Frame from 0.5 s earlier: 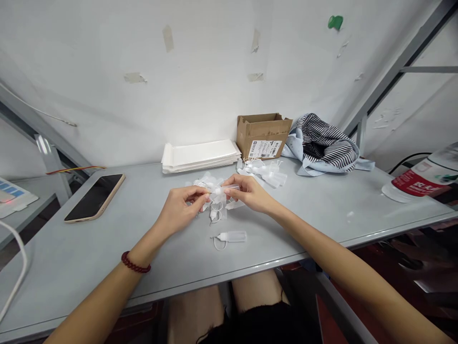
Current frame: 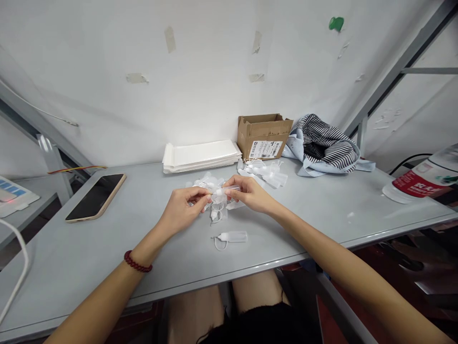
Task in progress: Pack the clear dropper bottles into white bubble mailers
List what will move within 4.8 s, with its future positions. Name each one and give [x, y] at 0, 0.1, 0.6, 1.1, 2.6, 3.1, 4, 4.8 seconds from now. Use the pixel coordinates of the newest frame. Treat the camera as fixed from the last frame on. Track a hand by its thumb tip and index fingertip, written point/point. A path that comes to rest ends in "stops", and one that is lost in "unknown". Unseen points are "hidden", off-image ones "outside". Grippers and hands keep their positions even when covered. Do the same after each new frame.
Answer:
left hand: [210, 198]/[213, 201] [210, 198]/[213, 201] [210, 198]/[213, 201] [209, 194]/[213, 192] [211, 197]/[214, 199] [211, 195]/[213, 196] [212, 198]/[216, 203] [210, 196]/[210, 202]

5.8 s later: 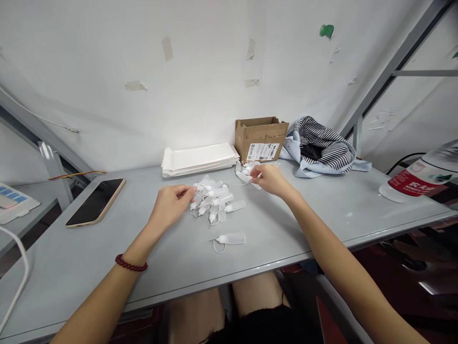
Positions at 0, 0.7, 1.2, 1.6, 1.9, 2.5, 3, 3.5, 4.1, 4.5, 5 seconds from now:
clear dropper bottle: [245, 178] [248, 179] [233, 177] [231, 177] [229, 178] [220, 189] stops
left hand: [197, 188]/[196, 199] [200, 188]/[197, 200] [213, 197]/[212, 193] [211, 195]/[209, 197] [209, 195]/[209, 199] [205, 193]/[209, 194] [204, 191]/[208, 192] [202, 194]/[210, 194] [205, 199]/[212, 199] [205, 200]/[212, 199] [206, 197]/[209, 198]
right hand: [252, 180]/[251, 179] [251, 183]/[248, 176] [233, 181]/[230, 173] [229, 182]/[228, 175] [229, 183]/[227, 177] [224, 193]/[217, 188] [225, 192]/[217, 187] [227, 192]/[217, 189] stops

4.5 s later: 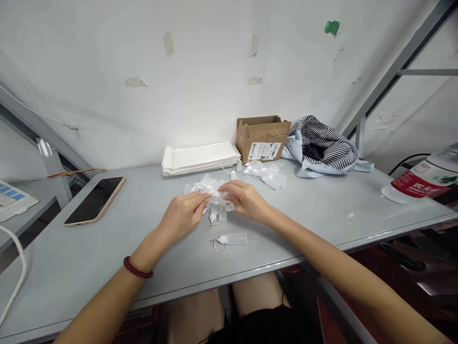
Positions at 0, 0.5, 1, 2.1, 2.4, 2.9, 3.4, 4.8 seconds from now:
clear dropper bottle: [238, 177] [238, 177] [238, 177] [238, 177] [238, 177] [238, 177] [241, 179] [231, 190]
left hand: [206, 200]/[213, 199] [207, 197]/[210, 197] [207, 201]/[212, 201] [209, 199]/[215, 200] [210, 199]/[216, 200] [200, 190]/[200, 195] [195, 186]/[196, 194] [205, 189]/[206, 187]
right hand: [227, 194]/[218, 194] [227, 192]/[218, 191] [229, 196]/[219, 195] [229, 192]/[221, 193] [227, 194]/[219, 196] [242, 175]/[234, 172] [243, 180]/[239, 183] [232, 184]/[228, 188]

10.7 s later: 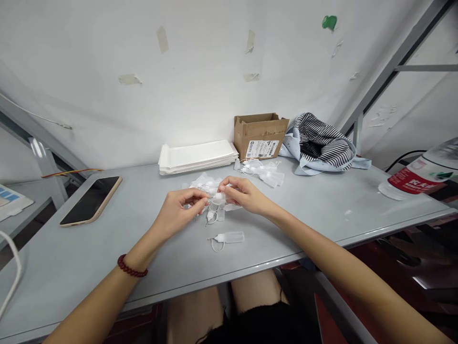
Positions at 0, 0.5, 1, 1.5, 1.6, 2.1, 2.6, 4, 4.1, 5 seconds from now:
clear dropper bottle: [224, 196] [223, 195] [224, 184] [227, 183] [227, 183] [227, 183] hidden hidden hidden hidden
clear dropper bottle: [250, 170] [250, 170] [250, 170] [250, 170] [250, 170] [251, 172] [225, 182] [223, 192] stops
left hand: [207, 200]/[210, 203] [208, 198]/[209, 200] [195, 185]/[195, 182] [191, 182]/[191, 179] [190, 183]/[192, 181] [192, 182]/[192, 180] [211, 194]/[212, 188] [206, 192]/[210, 195] [206, 192]/[209, 196] [208, 197]/[214, 201]
right hand: [219, 188]/[221, 194] [219, 187]/[220, 192] [221, 187]/[215, 181] [252, 168]/[241, 163] [260, 166]/[252, 160] [253, 176]/[247, 171] [223, 186]/[221, 178] [218, 195]/[216, 192] stops

